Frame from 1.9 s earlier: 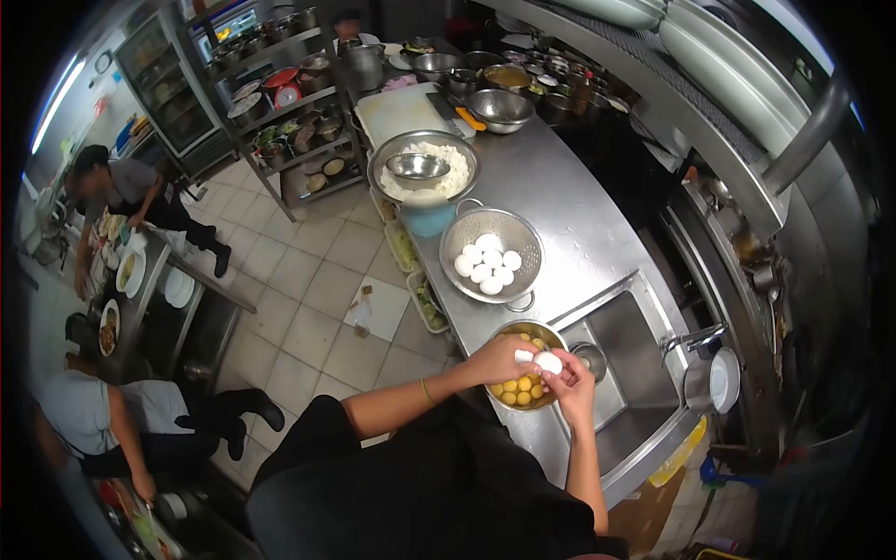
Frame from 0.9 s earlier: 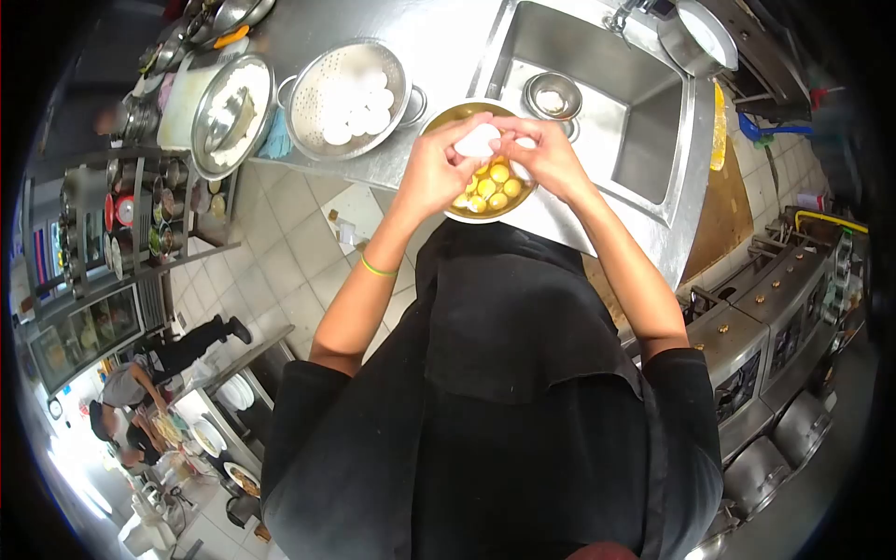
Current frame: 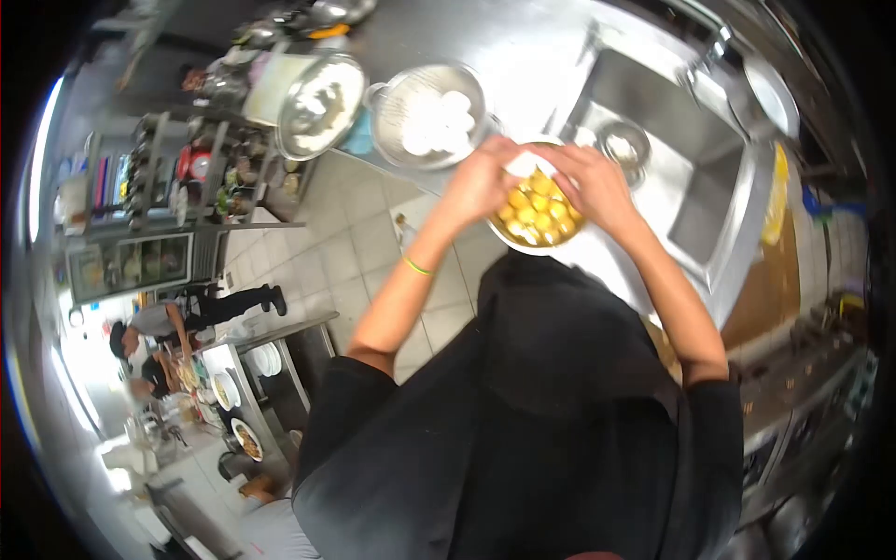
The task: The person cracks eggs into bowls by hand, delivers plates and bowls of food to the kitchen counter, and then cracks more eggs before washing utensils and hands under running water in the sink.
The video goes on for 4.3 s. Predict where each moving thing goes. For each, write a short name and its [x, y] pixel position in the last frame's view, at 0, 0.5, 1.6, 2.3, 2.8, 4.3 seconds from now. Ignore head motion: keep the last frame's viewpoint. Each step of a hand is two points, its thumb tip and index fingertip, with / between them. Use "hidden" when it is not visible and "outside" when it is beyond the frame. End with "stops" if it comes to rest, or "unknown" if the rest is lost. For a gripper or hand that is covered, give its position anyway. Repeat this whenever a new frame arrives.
white egg: [525, 164] [572, 162] [583, 229] hidden hidden hidden
white egg: [586, 180] [608, 180] [557, 197] [559, 179] [546, 190] [853, 202]
white egg: hidden [514, 199] [525, 195] [524, 221] hidden [507, 191]
left hand: [516, 174]/[529, 143] [541, 168]/[540, 127] [529, 204]/[524, 167] [545, 187]/[543, 170] [541, 197]/[541, 166] [502, 181]/[509, 150]
right hand: [557, 172]/[537, 143] [590, 175]/[588, 144] [540, 206]/[551, 167] [574, 156]/[560, 170] [553, 198]/[549, 168] [849, 210]/[862, 216]

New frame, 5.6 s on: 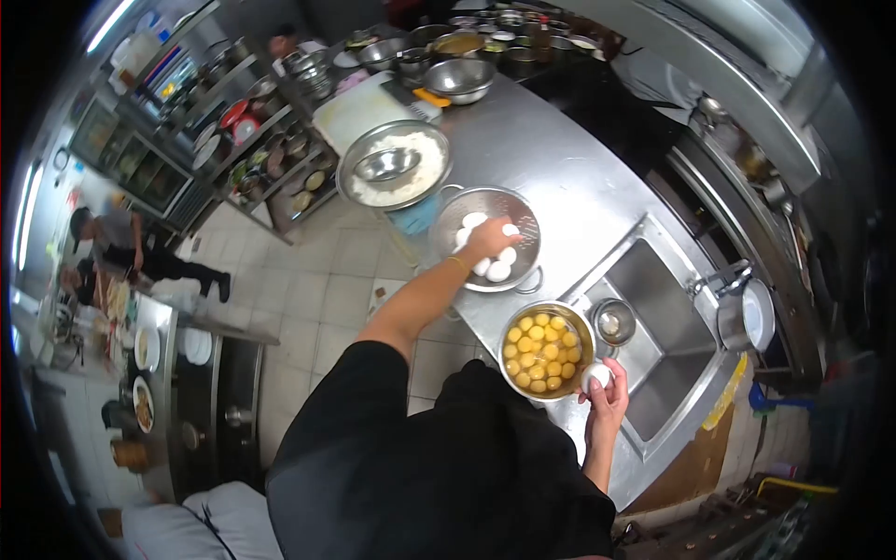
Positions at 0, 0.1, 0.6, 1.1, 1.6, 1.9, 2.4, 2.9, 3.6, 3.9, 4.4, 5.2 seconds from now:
white egg: [598, 377] [605, 380] [590, 377] [618, 372] [587, 383] [580, 362] [581, 364] [582, 359] [748, 379] [760, 419] [611, 382] [573, 358]
white egg: hidden [511, 210] [557, 333] [557, 366] [557, 364] [553, 349] [557, 348] [567, 342] [751, 341] [781, 382] hidden hidden
white egg: hidden hidden [529, 365] [527, 367] [526, 370] [525, 372] hidden hidden [535, 326] [543, 321] [564, 342] [557, 343]
left hand: [520, 231]/[511, 222] [518, 204]/[516, 205] [558, 341]/[567, 319] [556, 380]/[568, 349] [558, 368]/[569, 348] [551, 352]/[563, 333] [551, 355]/[562, 328] [550, 345]/[569, 314] [529, 312]/[546, 309] [537, 327]/[547, 304] [561, 355]/[572, 324] [545, 349]/[559, 322]
right hand: [594, 377]/[605, 356] [608, 374]/[612, 355] [580, 385]/[603, 354] [610, 377]/[625, 352] [581, 364]/[583, 359] [572, 363]/[584, 343] [560, 357]/[565, 334] [574, 350]/[573, 327] [746, 363]/[761, 350] [774, 401]/[772, 405] [591, 377]/[620, 359] [563, 352]/[567, 328]

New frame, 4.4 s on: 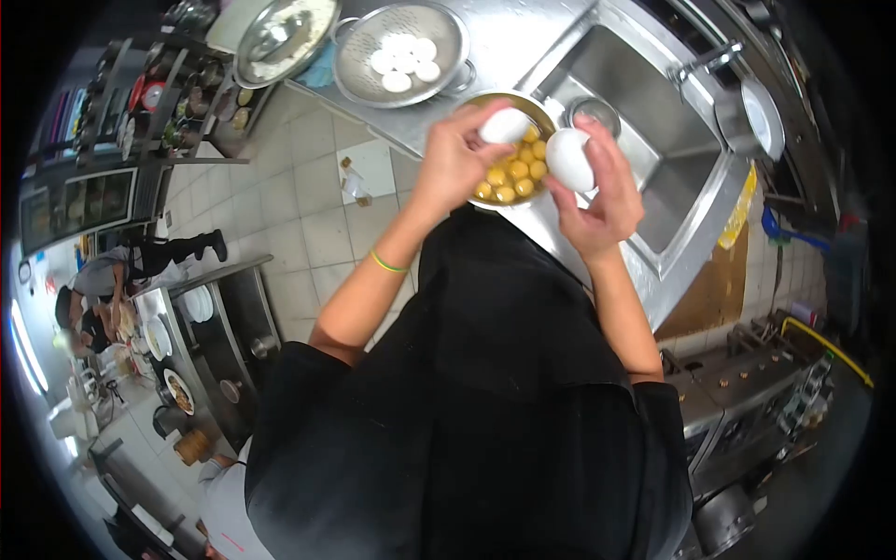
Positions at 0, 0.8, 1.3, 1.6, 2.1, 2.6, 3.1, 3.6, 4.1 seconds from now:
white egg: [571, 160] [526, 147] [563, 136] [804, 237] [756, 252] [702, 219] [606, 161] [525, 142] [537, 139]
white egg: [504, 127] [500, 134] [534, 113] [828, 223] hidden hidden hidden hidden hidden
white egg: hidden hidden hidden hidden hidden hidden [359, 38] [506, 136] [489, 124]
white egg: hidden hidden hidden hidden hidden hidden [366, 62] [412, 105] [469, 166]
left hand: [504, 144]/[507, 103] [487, 145]/[495, 109] [474, 102]/[467, 55] [373, 52]/[371, 26] [409, 43]/[406, 30] [405, 57]/[392, 47] [342, 35]/[378, 28] [512, 146]/[515, 109] [491, 129]/[497, 105]
right hand: [543, 159]/[573, 122] [510, 143]/[507, 112] [547, 129]/[550, 105] [820, 226]/[829, 228] [767, 234]/[774, 231] [716, 198]/[717, 185] [603, 171]/[606, 135] [525, 150]/[531, 115] [526, 138]/[529, 112]

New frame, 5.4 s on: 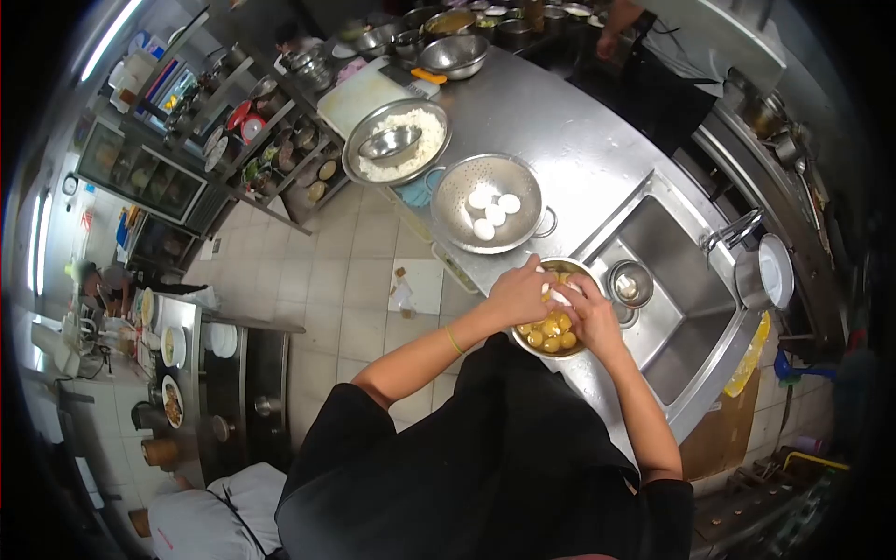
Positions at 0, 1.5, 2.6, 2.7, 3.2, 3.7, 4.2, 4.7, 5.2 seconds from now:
white egg: hidden [597, 310] [588, 305] [582, 304] [754, 338] [760, 403] [617, 301] [600, 284] [581, 289]
white egg: hidden [554, 299] [559, 287] [561, 287] [776, 302] hidden hidden hidden hidden
white egg: hidden hidden hidden hidden hidden [498, 173] [557, 264] [547, 286] [550, 292]
white egg: hidden hidden hidden hidden hidden [488, 193] [543, 294] [539, 306] [535, 318]
left hand: [553, 302]/[551, 283] [555, 312]/[564, 282] [545, 295]/[561, 266] [548, 298]/[564, 261] [508, 218]/[524, 197] [495, 171]/[502, 158] [554, 265]/[568, 246] [552, 303]/[555, 268] [569, 294]/[568, 290]
right hand: [567, 305]/[559, 283] [580, 316]/[594, 290] [576, 298]/[572, 271] [569, 299]/[570, 271] [769, 317]/[780, 301] [780, 388]/[778, 385] [609, 314]/[627, 283] [609, 285]/[603, 269] [597, 261]/[581, 280]

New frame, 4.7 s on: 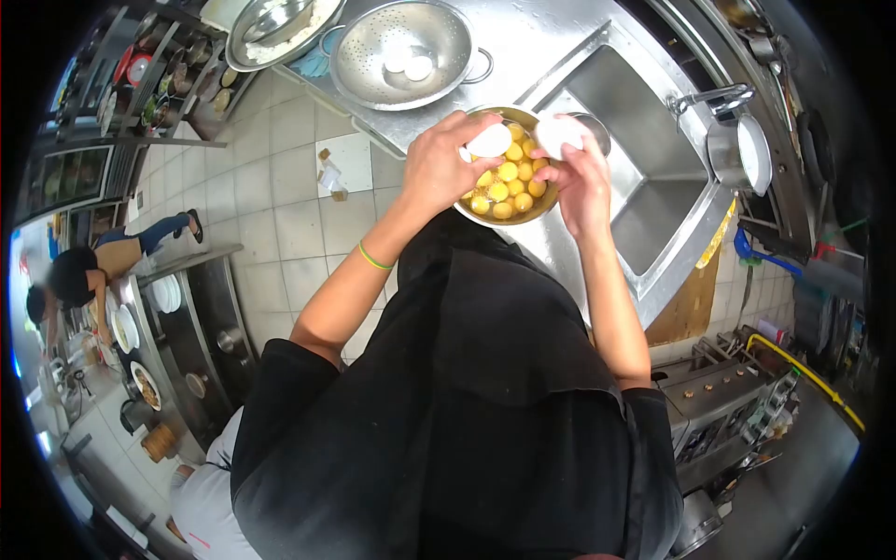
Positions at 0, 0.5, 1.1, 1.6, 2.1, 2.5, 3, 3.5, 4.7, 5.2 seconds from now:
white egg: [560, 136] [535, 142] [518, 140] [511, 140] [833, 268] hidden hidden hidden hidden hidden
white egg: [489, 140] [493, 148] [489, 143] [478, 138] [479, 144] [523, 194] [471, 141] [489, 147] [505, 145] [511, 138]
white egg: [481, 166] [477, 181] hidden hidden [455, 173] [492, 219] [544, 156] [553, 142] hidden hidden
left hand: [498, 161]/[498, 117] [519, 148]/[516, 143] [508, 152]/[499, 132] [493, 149]/[493, 124] [477, 126]/[494, 115] [528, 205]/[532, 153] [478, 158]/[480, 117] [495, 162]/[498, 123] [498, 154]/[504, 125] [515, 147]/[509, 121]
right hand: [572, 137]/[562, 118] [555, 107]/[533, 131] [526, 150]/[523, 117] [534, 159]/[513, 131] [822, 258]/[835, 265] [581, 215]/[594, 175] [540, 167]/[557, 138] [578, 130]/[548, 126] [516, 158]/[517, 126] [523, 151]/[524, 130]

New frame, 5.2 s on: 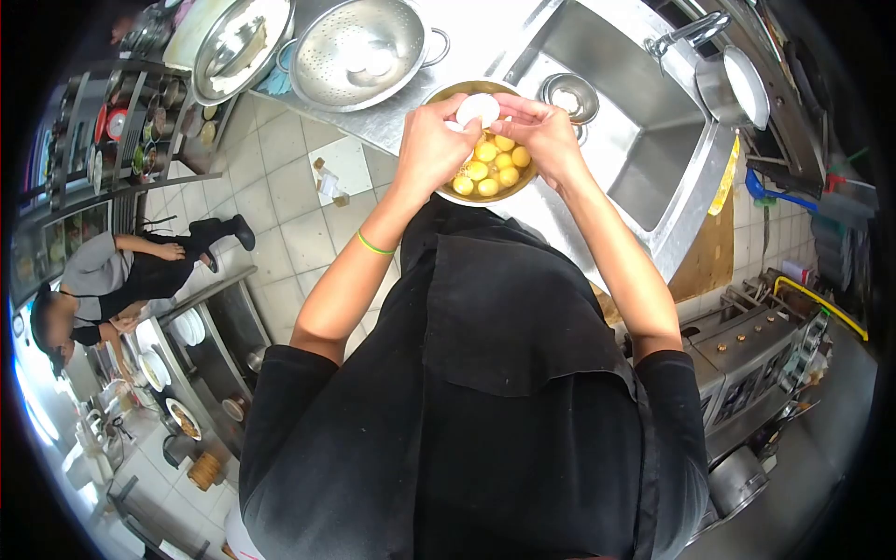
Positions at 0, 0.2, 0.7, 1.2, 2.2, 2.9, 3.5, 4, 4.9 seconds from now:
white egg: [477, 111] [485, 101] [464, 95] [481, 128] [471, 132] [779, 183] hidden hidden hidden
white egg: hidden hidden [443, 138] hidden hidden [453, 131] [562, 160] [570, 145] [546, 133]
white egg: [378, 62] [378, 62] [378, 62] [378, 62] [378, 62] [378, 62] [378, 62] [377, 21] [497, 115]
white egg: [356, 57] [356, 57] [356, 57] [356, 57] [356, 57] hidden hidden [378, 50] [460, 134]
left hand: [480, 119]/[471, 94] [488, 110]/[478, 83] [460, 102]/[459, 84] [478, 133]/[472, 111] [467, 143]/[468, 100] [462, 146]/[450, 101] [380, 72]/[384, 46] [379, 27]/[382, 27] [499, 136]/[502, 94]
right hand: [493, 121]/[491, 99] [509, 114]/[511, 94] [830, 208]/[840, 205] [575, 133]/[582, 100] [498, 143]/[471, 115] [760, 193]/[783, 190] [556, 170]/[569, 131] [563, 152]/[576, 118] [545, 116]/[531, 99]

